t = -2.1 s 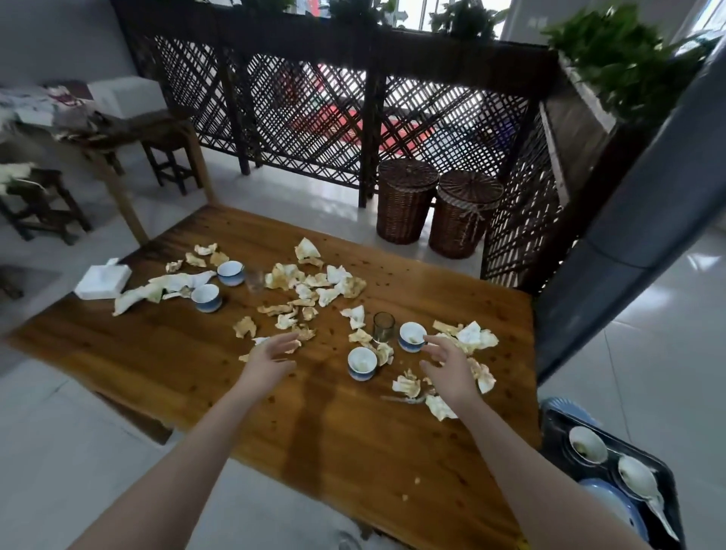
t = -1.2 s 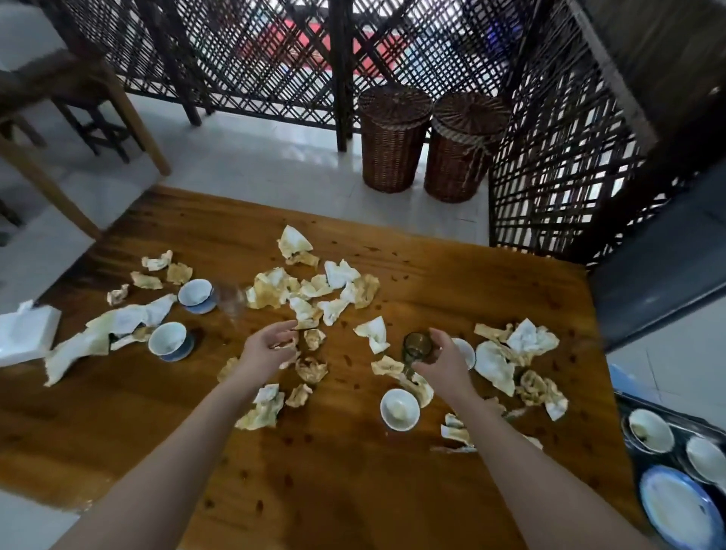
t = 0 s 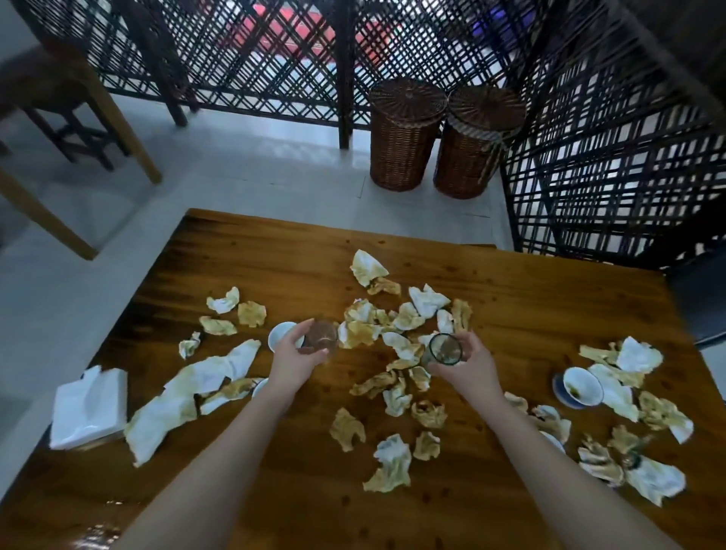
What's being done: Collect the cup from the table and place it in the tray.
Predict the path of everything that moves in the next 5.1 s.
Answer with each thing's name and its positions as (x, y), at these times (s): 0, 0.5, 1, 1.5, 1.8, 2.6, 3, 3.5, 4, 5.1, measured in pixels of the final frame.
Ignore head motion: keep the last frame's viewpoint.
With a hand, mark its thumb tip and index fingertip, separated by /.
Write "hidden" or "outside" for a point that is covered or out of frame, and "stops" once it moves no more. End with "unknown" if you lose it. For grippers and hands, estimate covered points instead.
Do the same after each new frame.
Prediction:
green drinking glass: (444, 350) (455, 366) (554, 403) outside outside outside outside outside outside outside
clear drinking glass: (320, 336) (334, 338) (432, 339) (664, 491) outside outside outside outside outside outside
left hand: (328, 353)/(315, 320) (347, 351)/(331, 321) (456, 358)/(448, 324) outside/(720, 502) outside outside outside outside outside outside
right hand: (423, 364)/(447, 339) (435, 381)/(459, 358) (525, 412)/(558, 391) outside outside outside outside outside outside outside

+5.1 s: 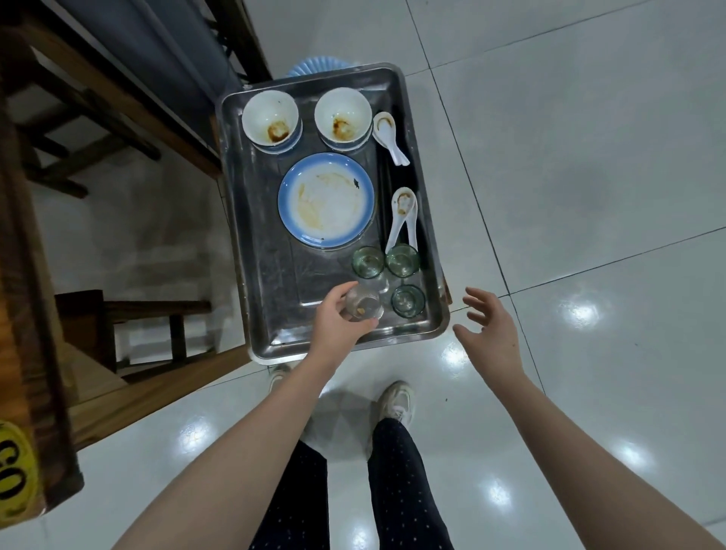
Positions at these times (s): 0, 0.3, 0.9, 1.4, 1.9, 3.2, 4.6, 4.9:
left hand: (379, 325)/(363, 288) (386, 323)/(368, 286) (335, 328)/(300, 274) outside unknown
right hand: (451, 325)/(464, 289) (469, 336)/(482, 302) (511, 311)/(528, 262) (227, 342)/(233, 236) outside outside outside outside

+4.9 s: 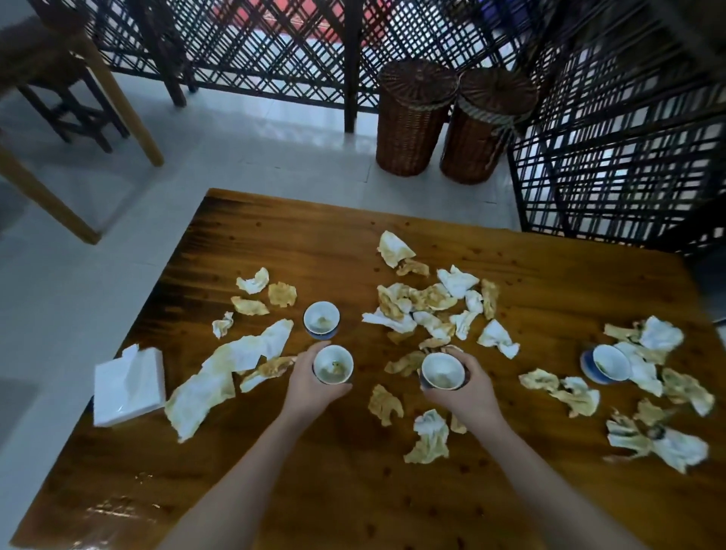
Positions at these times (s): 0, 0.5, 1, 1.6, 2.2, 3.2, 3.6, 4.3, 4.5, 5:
blue and white teacup: (442, 373) (568, 426) outside outside outside outside outside outside outside outside
blue and white teacup: (332, 366) (463, 374) (657, 491) outside outside outside outside outside outside outside
left hand: (352, 388)/(331, 344) (481, 404)/(467, 352) (681, 537)/(659, 466) outside outside outside outside outside outside outside
right hand: (421, 391)/(443, 352) (536, 439)/(569, 407) outside outside outside outside outside outside outside outside

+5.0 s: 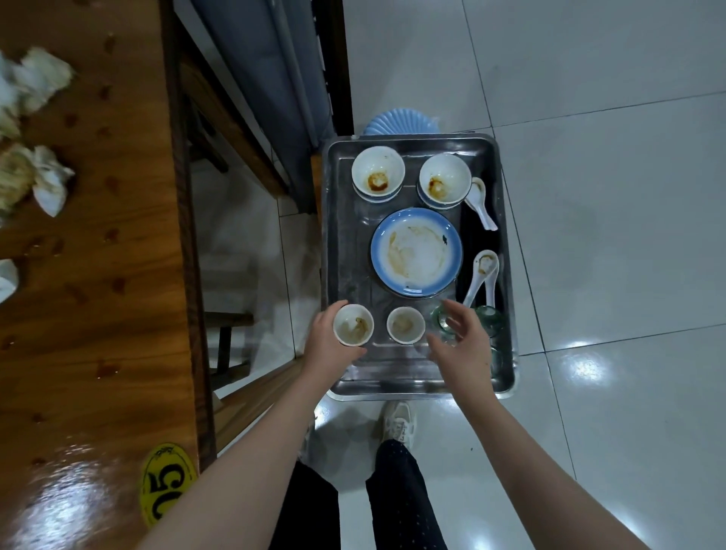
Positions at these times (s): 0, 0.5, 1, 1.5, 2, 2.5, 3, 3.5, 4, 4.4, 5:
left hand: (366, 350)/(347, 301) (376, 350)/(359, 305) (356, 329)/(338, 281) (131, 334)/(97, 257) outside outside outside outside outside outside outside
right hand: (425, 333)/(441, 302) (447, 331)/(461, 303) (443, 327)/(455, 292) (359, 285)/(367, 223) outside outside outside outside outside outside outside

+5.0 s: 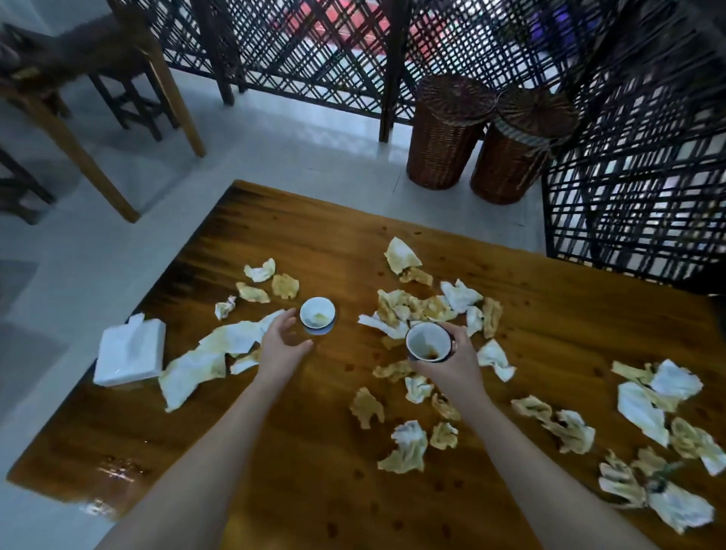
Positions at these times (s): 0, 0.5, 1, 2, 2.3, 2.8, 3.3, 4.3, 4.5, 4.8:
blue and white teacup: (429, 342) (433, 347) (483, 380) outside outside outside outside outside outside outside
blue and white teacup: (318, 315) (318, 315) (356, 321) outside outside outside outside outside outside outside
left hand: (314, 343)/(296, 311) (335, 332)/(307, 292) (375, 339)/(349, 302) outside outside outside outside outside outside outside
right hand: (406, 360)/(433, 325) (410, 364)/(436, 331) (455, 394)/(489, 361) outside outside outside outside outside outside outside

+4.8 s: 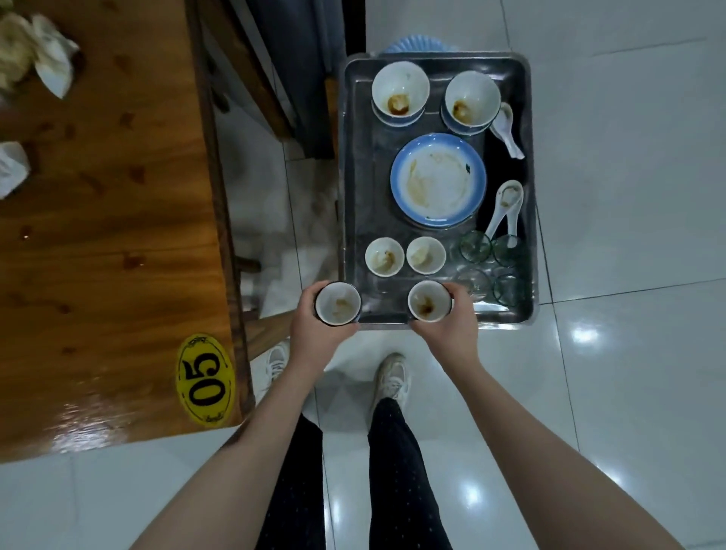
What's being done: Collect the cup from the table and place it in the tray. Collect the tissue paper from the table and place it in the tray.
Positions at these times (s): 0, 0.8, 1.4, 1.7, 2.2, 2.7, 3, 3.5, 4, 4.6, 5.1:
blue and white teacup: (338, 304) (370, 297) (376, 297) stops
bunch of crumpled stained tissues: (11, 168) (11, 168) (11, 168) (11, 168) (11, 168) (11, 168) (11, 168) (11, 168) (11, 168) outside outside
left hand: (360, 326)/(332, 286) (388, 320)/(368, 275) (396, 318)/(370, 278) (385, 321)/(351, 272) (368, 270)/(337, 190) outside outside outside outside outside outside
right hand: (409, 323)/(436, 287) (423, 316)/(441, 285) (443, 324)/(458, 298) (461, 316)/(477, 283) (539, 281)/(562, 203) (255, 216)/(212, 74) outside outside outside outside outside

